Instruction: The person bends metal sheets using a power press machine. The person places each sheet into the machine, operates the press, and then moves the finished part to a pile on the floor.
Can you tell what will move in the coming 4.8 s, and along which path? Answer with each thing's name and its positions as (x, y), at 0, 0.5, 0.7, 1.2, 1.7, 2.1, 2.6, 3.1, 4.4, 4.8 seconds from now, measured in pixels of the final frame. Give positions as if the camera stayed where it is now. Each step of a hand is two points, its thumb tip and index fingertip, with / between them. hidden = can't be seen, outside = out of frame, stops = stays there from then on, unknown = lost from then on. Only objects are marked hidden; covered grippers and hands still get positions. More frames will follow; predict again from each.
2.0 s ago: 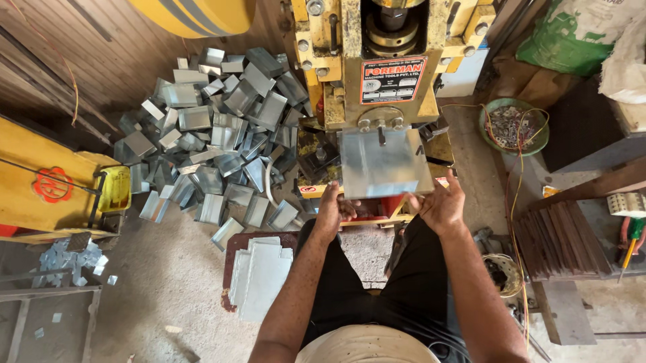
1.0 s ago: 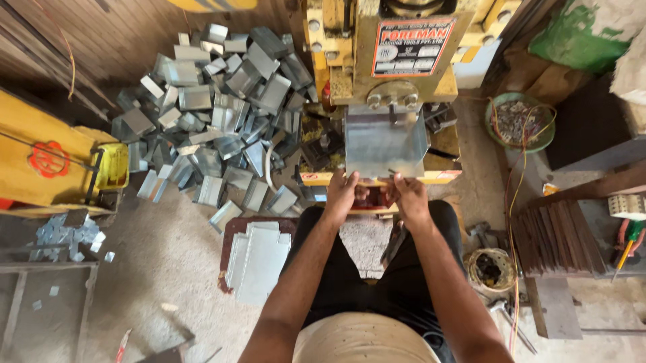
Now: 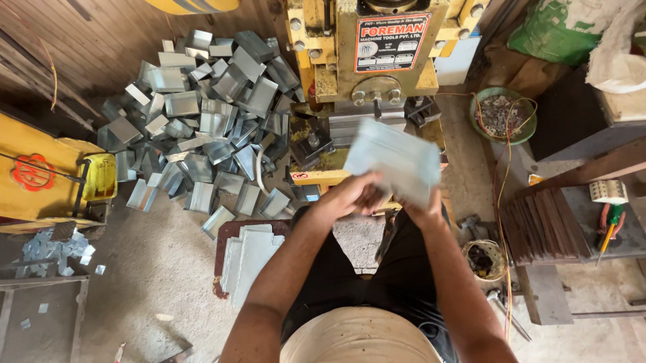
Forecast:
galvanized metal sheet: (394, 161) (375, 137) (375, 133) (375, 136) (386, 169) (292, 223) hidden hidden hidden (161, 46)
galvanized metal sheet: (254, 264) (254, 264) (254, 264) (254, 264) (254, 264) (254, 264) (254, 264) (247, 276) (229, 238) (330, 160)
left hand: (379, 175)/(383, 198) (355, 165)/(332, 158) (345, 161)/(336, 148) (351, 153)/(323, 137) (345, 183)/(350, 181) (283, 248)/(274, 240) (132, 176)/(149, 158) (241, 296)/(226, 297) (235, 236)/(232, 232) (349, 213)/(344, 206)
right hand: (430, 170)/(405, 169) (394, 166)/(411, 136) (391, 158)/(408, 132) (395, 152)/(416, 131) (425, 161)/(430, 156) (336, 224)/(330, 210) (362, 226)/(356, 223) (365, 226)/(360, 226) (361, 224)/(356, 222) (394, 199)/(370, 201)

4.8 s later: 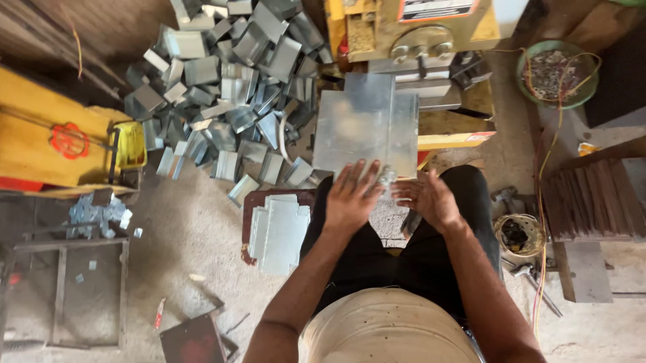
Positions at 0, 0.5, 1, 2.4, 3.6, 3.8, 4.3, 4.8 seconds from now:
galvanized metal sheet: (365, 129) (397, 127) (398, 126) (400, 124) (419, 113) (412, 115) (401, 114) (404, 103)
left hand: (381, 187)/(376, 180) (353, 153)/(351, 156) (346, 144)/(361, 153) (357, 153)/(353, 149) (359, 141)/(379, 142) (373, 151)/(374, 147) (363, 148)/(364, 149) (395, 121)/(402, 137)
right hand: (430, 172)/(402, 175) (442, 153)/(447, 134) (446, 144)/(440, 133) (454, 149)/(432, 147) (455, 126)/(452, 121) (425, 152)/(416, 152) (412, 145)/(401, 153) (432, 150)/(413, 155)

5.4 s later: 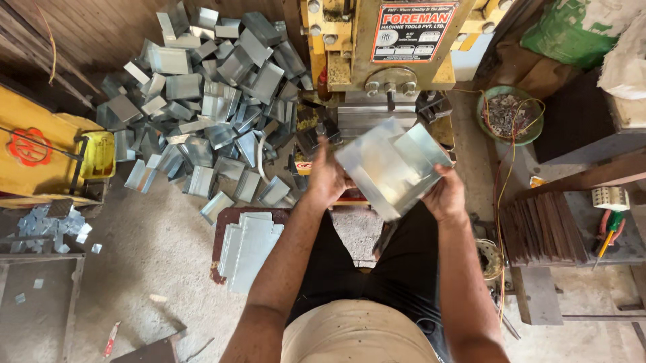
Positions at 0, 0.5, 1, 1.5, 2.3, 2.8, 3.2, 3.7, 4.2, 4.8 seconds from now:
galvanized metal sheet: (393, 167) (383, 126) (383, 126) (386, 135) (279, 222) hidden hidden hidden hidden hidden
left hand: (322, 140)/(356, 149) (348, 152)/(345, 140) (356, 146)/(335, 140) (350, 152)/(340, 136) (270, 243)/(278, 248) (180, 129)/(175, 124) (237, 268)/(219, 275) (251, 278)/(235, 296) (239, 283)/(234, 298) (264, 295)/(226, 279)
right hand: (440, 164)/(426, 149) (399, 150)/(417, 126) (402, 150)/(418, 133) (421, 140)/(423, 128) (338, 223)/(331, 215) (352, 214)/(349, 212) (358, 219)/(353, 217) (355, 215)/(351, 213) (354, 217)/(351, 216) (353, 223)/(351, 220)

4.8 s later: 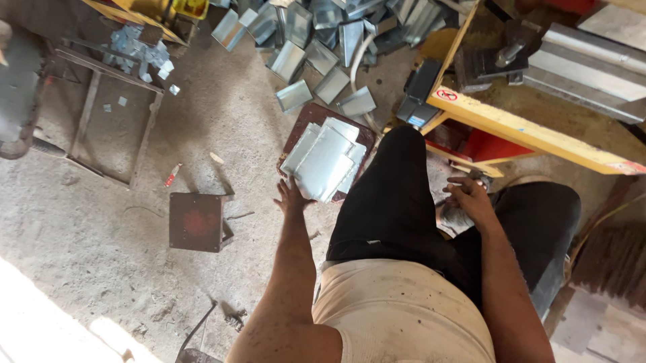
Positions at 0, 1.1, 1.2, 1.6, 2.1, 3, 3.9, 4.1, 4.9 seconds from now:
galvanized metal sheet: (324, 161) (315, 158) (312, 157) (310, 151) (312, 157) (313, 162) (501, 100) (595, 110) (605, 127)
left hand: (317, 202)/(289, 171) (300, 192)/(271, 171) (289, 189)/(258, 184) (287, 168)/(266, 168) (284, 182)/(275, 186) (273, 177)/(276, 181) (444, 177)/(441, 176) (533, 195)/(534, 189) (495, 125)/(489, 118)
right hand: (450, 185)/(447, 180) (452, 185)/(451, 180) (454, 187)/(453, 181) (457, 187)/(456, 184) (457, 190)/(455, 187) (457, 190)/(457, 188) (536, 178)/(493, 163) outside/(586, 156) (600, 166)/(609, 150)

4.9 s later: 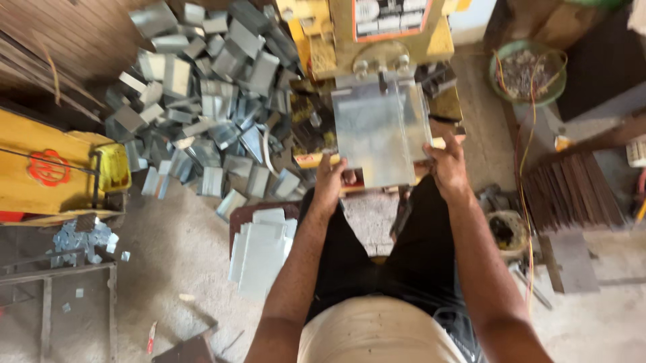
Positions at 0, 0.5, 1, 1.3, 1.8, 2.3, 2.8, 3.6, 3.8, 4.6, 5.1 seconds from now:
galvanized metal sheet: (382, 133) (380, 128) (396, 118) (382, 132) (383, 124) (380, 119) (378, 114) (378, 115) (381, 115) (423, 158) (382, 113)
left hand: (345, 159)/(343, 155) (321, 143)/(343, 145) (324, 147)/(351, 138) (374, 168)/(359, 144) (347, 152)/(348, 158) (328, 142)/(348, 151) (325, 144)/(364, 151) (352, 151)/(351, 148) (354, 153)/(348, 148) (360, 131)/(373, 135) (355, 142)/(342, 130)
right hand: (427, 146)/(427, 132) (448, 124)/(428, 119) (439, 127)/(433, 121) (426, 185)/(415, 186) (455, 130)/(423, 130) (460, 122)/(419, 126) (434, 106)/(426, 114) (399, 146)/(394, 149) (400, 145)/(396, 150) (471, 135)/(440, 114) (400, 137)/(421, 105)

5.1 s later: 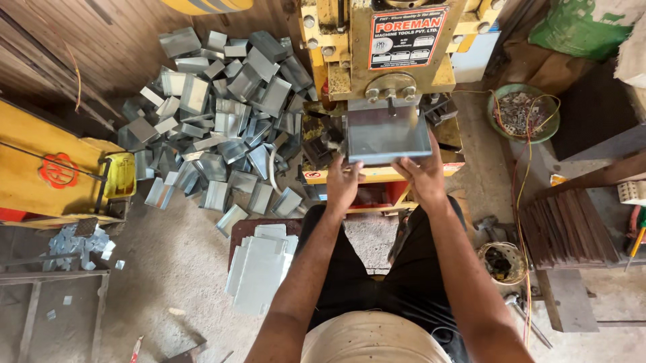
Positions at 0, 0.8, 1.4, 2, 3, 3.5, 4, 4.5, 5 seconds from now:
galvanized metal sheet: (389, 136) (391, 126) (399, 162) (247, 203) hidden hidden hidden hidden hidden
galvanized metal sheet: (261, 273) (261, 273) (261, 273) (261, 273) (241, 272) (238, 271) (236, 270) (230, 268) (186, 169)
left hand: (361, 161)/(350, 150) (363, 150)/(341, 126) (352, 179)/(354, 178) (242, 221)/(251, 222) (250, 292)/(251, 299) (234, 288)/(235, 308) (245, 288)/(231, 310) (236, 285)/(227, 291) (258, 209)/(260, 215)
right hand: (405, 160)/(425, 131) (404, 145)/(430, 119) (436, 167)/(449, 156) (349, 228)/(344, 222) (360, 221)/(357, 221) (369, 220)/(365, 218) (366, 219)/(363, 219) (370, 219)/(369, 219) (361, 208)/(356, 210)

